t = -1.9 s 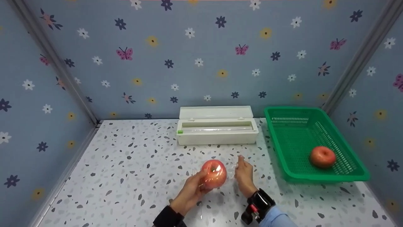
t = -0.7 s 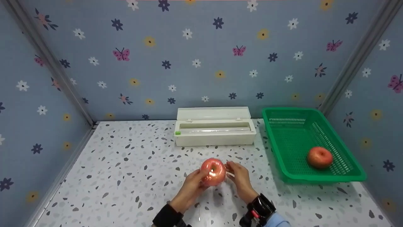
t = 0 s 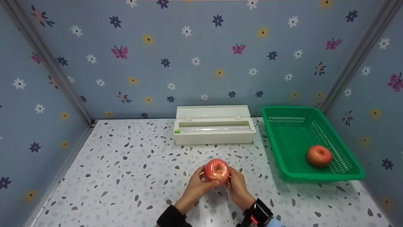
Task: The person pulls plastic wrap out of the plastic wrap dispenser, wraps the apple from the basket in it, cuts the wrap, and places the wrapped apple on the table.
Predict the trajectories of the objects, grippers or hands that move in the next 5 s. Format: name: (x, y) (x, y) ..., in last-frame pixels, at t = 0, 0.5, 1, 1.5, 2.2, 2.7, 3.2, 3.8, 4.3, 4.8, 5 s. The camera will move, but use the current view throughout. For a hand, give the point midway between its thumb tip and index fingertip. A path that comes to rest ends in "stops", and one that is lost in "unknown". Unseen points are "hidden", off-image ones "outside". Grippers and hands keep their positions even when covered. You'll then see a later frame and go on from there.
red apple wrapped in plastic: (217, 172) (220, 173) (226, 172) (225, 175) (224, 173) (188, 157) (139, 156) (133, 159) stops
left hand: (208, 168) (211, 170) (218, 168) (216, 170) (216, 169) (180, 155) (129, 155) (123, 158) stops
right hand: (220, 163) (223, 161) (225, 158) (225, 163) (224, 161) (227, 160) (234, 162) (233, 171) (232, 177) (231, 173) (231, 173)

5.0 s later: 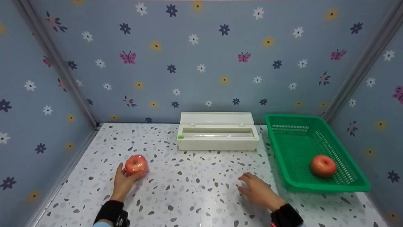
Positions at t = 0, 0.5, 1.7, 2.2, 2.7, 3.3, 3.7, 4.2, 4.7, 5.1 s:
sheet of clear plastic wrap: hidden hidden (217, 135) (217, 136) (216, 136) (216, 136) (217, 133) (217, 131) (217, 128) (217, 126)
left hand: (127, 164) (138, 153) (188, 132) (188, 137) (188, 136) (189, 132) (186, 128) (185, 124) (185, 120) (184, 117)
right hand: (234, 180) (234, 179) (236, 133) (236, 131) (236, 133) (236, 132) (236, 131) (241, 128) (241, 122) (242, 118)

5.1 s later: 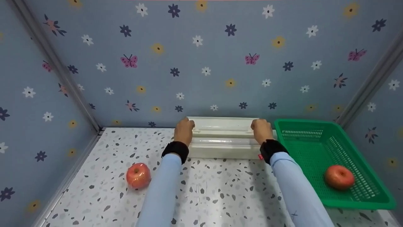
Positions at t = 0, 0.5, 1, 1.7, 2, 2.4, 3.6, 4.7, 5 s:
sheet of clear plastic wrap: (223, 133) (223, 131) (223, 129) (224, 126) (224, 124) (224, 122) (224, 116) (225, 109) (225, 106)
left hand: (188, 123) (187, 120) (187, 115) (187, 109) (187, 103) (186, 99) (185, 86) (184, 73) (184, 68)
right hand: (249, 124) (253, 122) (252, 115) (253, 110) (254, 105) (256, 102) (259, 88) (266, 76) (267, 71)

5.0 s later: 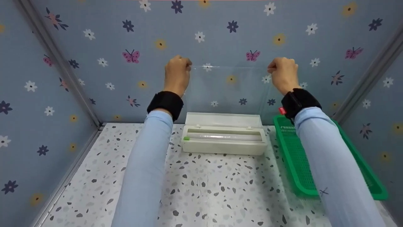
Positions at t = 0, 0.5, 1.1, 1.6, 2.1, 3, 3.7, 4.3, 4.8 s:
sheet of clear plastic wrap: (227, 102) (228, 99) (229, 96) (229, 103) (229, 118) (229, 174) (227, 188) stops
left hand: (187, 63) (186, 55) (187, 51) (185, 65) (179, 99) (178, 199) outside outside outside
right hand: (268, 67) (266, 59) (270, 54) (274, 69) (280, 99) (277, 194) (265, 220) (260, 226) outside

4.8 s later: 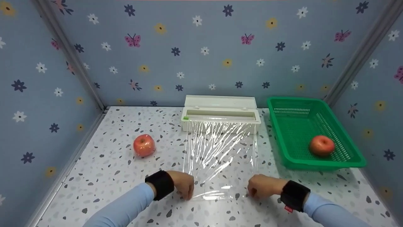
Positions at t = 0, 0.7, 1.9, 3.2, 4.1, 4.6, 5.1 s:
red apple: (322, 146) (322, 146) hidden (319, 145) (311, 132) (266, 136) (228, 162)
left hand: (182, 196) (205, 177) (204, 170) (198, 169) (199, 170) (198, 171) (198, 174)
right hand: (250, 194) (242, 172) (294, 133) (312, 141) (305, 127) (258, 134) (220, 160)

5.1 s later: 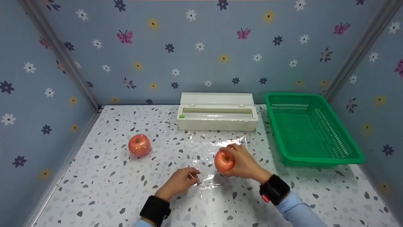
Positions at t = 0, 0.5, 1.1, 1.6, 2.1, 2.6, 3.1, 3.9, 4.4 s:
red apple: (225, 161) (220, 170) (221, 171) (222, 170) (223, 171) stops
sheet of clear plastic wrap: (217, 155) (217, 155) (217, 155) (217, 155) (217, 155) (218, 154) (218, 153) (217, 150) (218, 145)
left hand: (195, 174) (197, 175) (201, 177) (204, 184) (206, 188) (205, 184) (215, 174) (223, 167) (222, 167)
right hand: (217, 159) (212, 168) (213, 169) (222, 166) (228, 185) (228, 182) (226, 180) (224, 174) (227, 169)

